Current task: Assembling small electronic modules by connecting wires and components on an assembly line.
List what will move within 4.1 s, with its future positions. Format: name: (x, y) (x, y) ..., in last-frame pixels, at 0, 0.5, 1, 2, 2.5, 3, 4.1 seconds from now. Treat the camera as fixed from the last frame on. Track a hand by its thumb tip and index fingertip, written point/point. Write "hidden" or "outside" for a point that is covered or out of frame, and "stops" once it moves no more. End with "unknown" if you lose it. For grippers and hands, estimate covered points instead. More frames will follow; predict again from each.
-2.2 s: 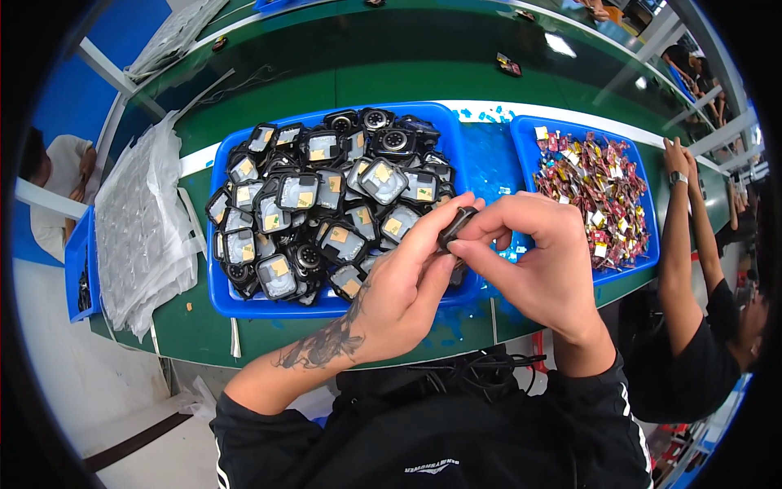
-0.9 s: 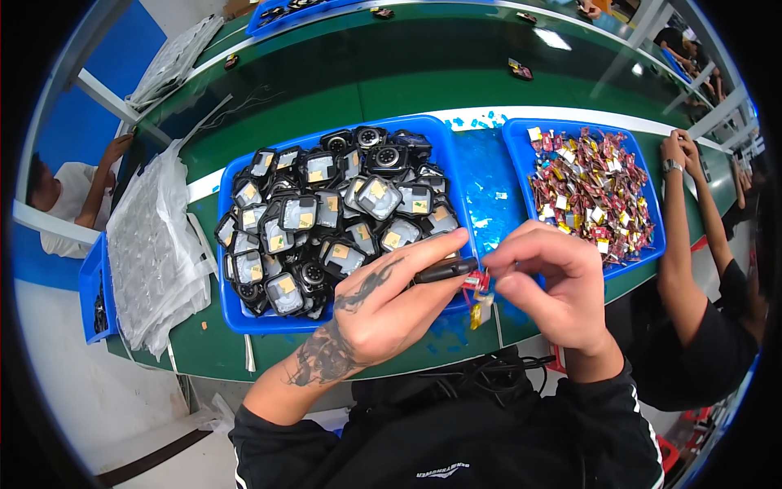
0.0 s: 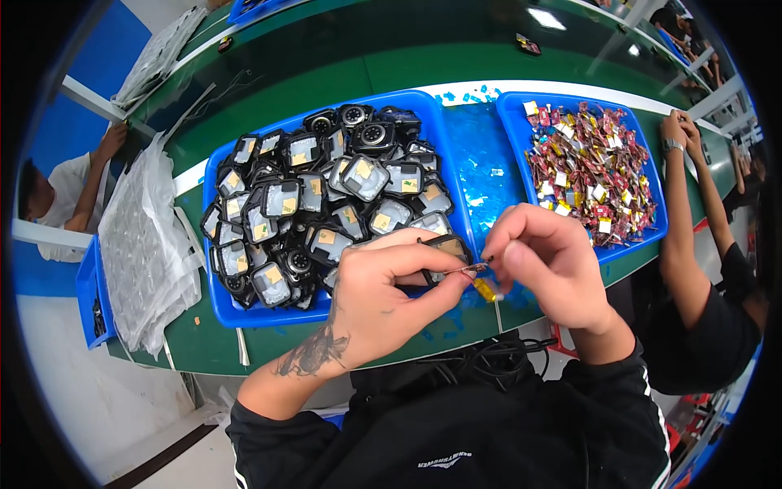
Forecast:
black smartwatch case: (445, 253) (450, 230) (462, 242) (468, 245) (457, 231) (448, 216) (473, 56)
red circuit board with battery: (477, 271) (473, 249) (477, 252) (483, 254) (476, 247) (469, 233) (479, 54)
left hand: (445, 279)/(455, 264) (449, 267)/(459, 234) (455, 272)/(469, 219) (463, 270)/(474, 225) (451, 258)/(452, 199) (442, 243)/(433, 185) (344, 270)/(330, 251)
right hand: (491, 260)/(490, 265) (480, 252)/(495, 236) (488, 250)/(507, 220) (487, 255)/(507, 212) (470, 247)/(483, 192) (455, 235)/(465, 186) (369, 204)/(378, 175)

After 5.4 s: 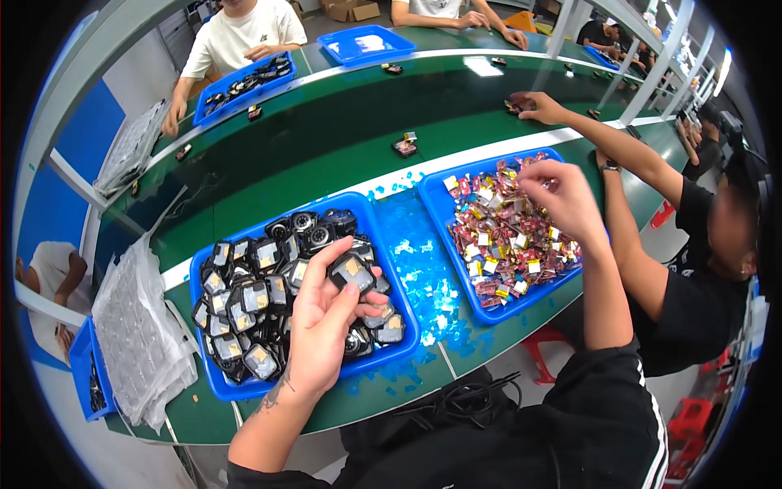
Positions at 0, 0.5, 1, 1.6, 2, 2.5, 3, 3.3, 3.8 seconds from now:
black smartwatch case: (352, 274) (368, 270) (347, 281) (355, 283) (359, 283) (363, 286) (357, 284) (349, 283) (379, 306)
red circuit board with battery: (519, 186) (414, 308) (387, 308) (365, 306) (368, 314) (371, 323) (361, 312) (388, 300) (404, 325)
left hand: (353, 281)/(354, 245) (421, 300)/(417, 285) (396, 295)/(402, 287) (378, 302)/(368, 250) (385, 308)/(378, 262) (386, 312)/(380, 267) (371, 292)/(367, 253) (370, 308)/(386, 273) (394, 334)/(398, 314)
right hand: (524, 186)/(522, 181) (428, 271)/(429, 264) (444, 269)/(427, 263) (399, 295)/(391, 283) (390, 292)/(386, 285) (391, 294)/(396, 289) (398, 326)/(397, 293) (413, 306)/(413, 280) (423, 311)/(425, 307)

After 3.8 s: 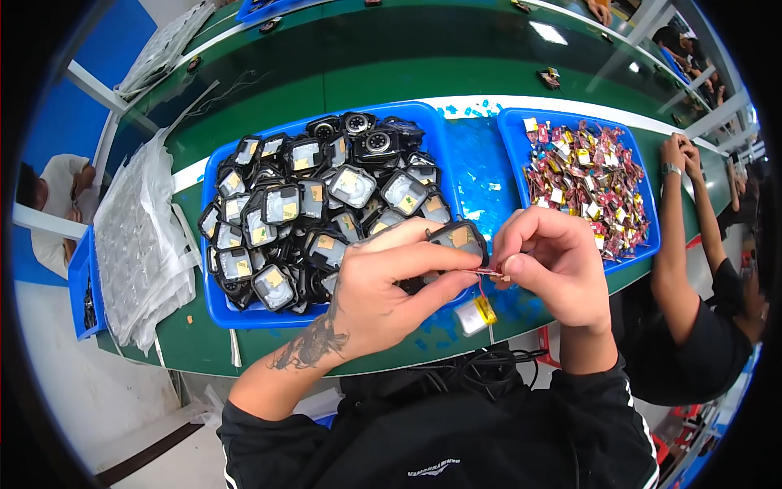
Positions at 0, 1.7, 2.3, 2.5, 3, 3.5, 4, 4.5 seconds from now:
black smartwatch case: (459, 243) (456, 223) (449, 208) (442, 140) (460, 70) (517, 60) stops
red circuit board with battery: (486, 275) (464, 233) (452, 216) (445, 140) (456, 67) (520, 63) stops
black smartwatch case: hidden hidden hidden hidden hidden (364, 138) (420, 212) (427, 242)
red circuit board with battery: hidden hidden hidden hidden hidden hidden (568, 162) (543, 183)
left hand: (451, 281)/(464, 258) (454, 249)/(455, 190) (443, 238)/(423, 178) (437, 237)/(391, 170) unknown
right hand: (499, 262)/(502, 257) (468, 240)/(497, 208) (455, 230)/(477, 185) (453, 151)/(462, 115) (457, 76)/(471, 62) (380, 138)/(386, 136) (560, 166)/(568, 158) (570, 186)/(559, 183)

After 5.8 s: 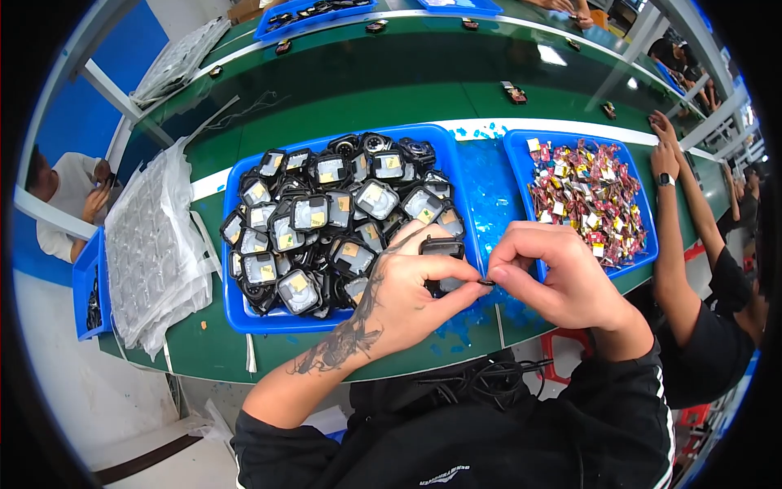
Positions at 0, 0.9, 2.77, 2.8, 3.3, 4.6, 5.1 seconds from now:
black smartwatch case: (441, 251) (419, 237) (446, 228) (450, 226) (470, 234) (477, 247) (461, 224)
red circuit board with battery: (486, 282) (467, 268) (457, 282) (463, 279) (464, 262) (471, 280) (481, 263)
left hand: (475, 290)/(474, 276) (468, 273)/(468, 260) (429, 254)/(429, 211) (423, 245)/(426, 208) (453, 267)/(455, 214) (455, 274)/(462, 226) (450, 268)/(475, 241)
right hand: (499, 274)/(499, 274) (514, 241)/(519, 224) (478, 261)/(464, 249) (483, 263)/(469, 250) (480, 254)/(479, 243) (468, 261)/(506, 238) (497, 259)/(493, 242)

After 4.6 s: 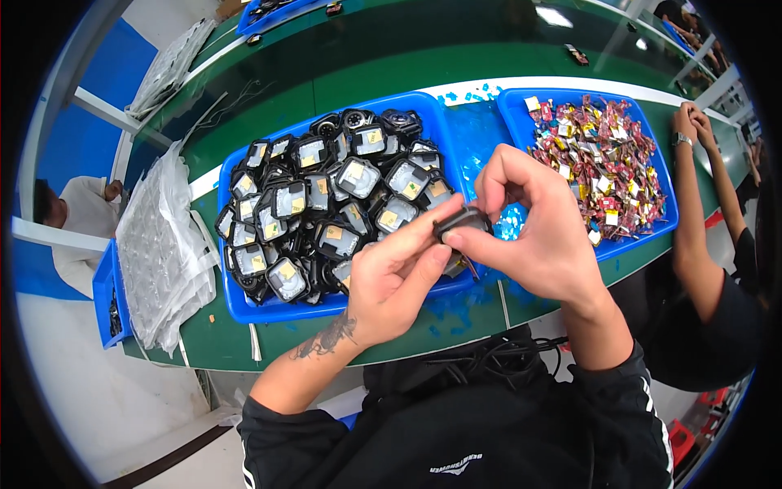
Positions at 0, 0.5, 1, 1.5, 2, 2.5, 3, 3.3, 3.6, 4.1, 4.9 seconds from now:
black smartwatch case: (462, 224) (439, 199) (440, 228) (446, 237) (443, 229) (442, 215) (430, 219) (300, 120) (433, 64) (469, 52) (469, 52)
red circuit board with battery: (464, 258) (465, 242) (467, 246) (473, 253) (463, 242) (454, 228) (445, 224) (294, 113) (430, 58) (468, 47) (468, 47)
black smartwatch case: hidden hidden hidden hidden hidden hidden hidden hidden hidden (315, 201) (417, 180)
left hand: (444, 253)/(451, 199) (440, 247)/(463, 215) (462, 261)/(464, 240) (463, 267)/(464, 253) (463, 261)/(465, 245) (455, 250)/(460, 198) (450, 243)/(424, 179) (433, 237)/(386, 171) (293, 202)/(283, 164) (316, 193)/(307, 178) (453, 206)/(460, 172)
right hand: (458, 238)/(499, 211) (489, 235)/(484, 216) (501, 239)/(499, 231) (492, 243)/(491, 247) (483, 246)/(492, 222) (476, 233)/(498, 208) (467, 233)/(480, 176) (452, 113)/(455, 72) (449, 79)/(458, 63) (552, 75)/(556, 76) (571, 151)/(579, 141)

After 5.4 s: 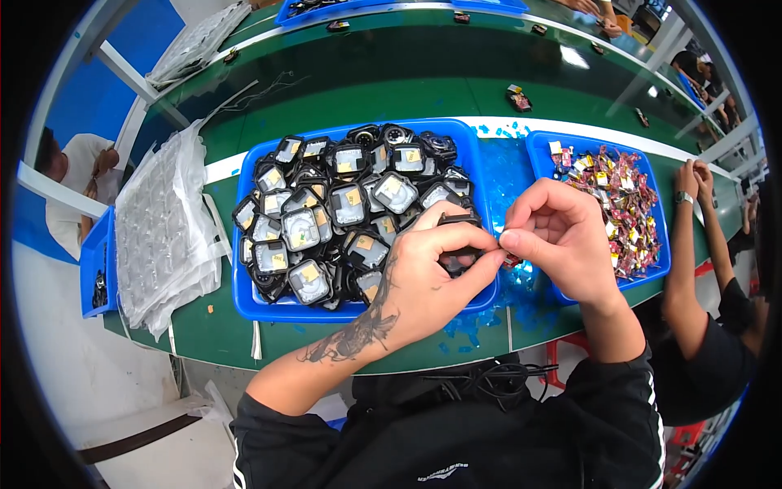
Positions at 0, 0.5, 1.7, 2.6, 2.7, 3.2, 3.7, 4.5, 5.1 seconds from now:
black smartwatch case: (458, 226) (454, 229) (486, 226) (474, 214) (484, 222) (475, 251) (471, 240) (483, 237) (492, 238)
red circuit board with battery: (510, 257) (502, 255) (485, 268) (488, 245) (497, 247) (506, 254) (504, 255) (495, 258) (539, 259)
left hand: (493, 262)/(493, 250) (492, 255)/(491, 251) (476, 256)/(489, 201) (470, 239)/(460, 181) (473, 246)/(481, 196) (469, 260)/(493, 245) (485, 259)/(489, 248) (479, 258)/(483, 202) (477, 235)/(493, 211)
right hand: (502, 236)/(512, 229) (496, 234)/(507, 229) (499, 247)/(499, 239) (493, 269)/(513, 220) (498, 265)/(506, 234) (516, 249)/(511, 238) (523, 244)/(527, 218) (517, 256)/(527, 205) (546, 259)/(558, 246)

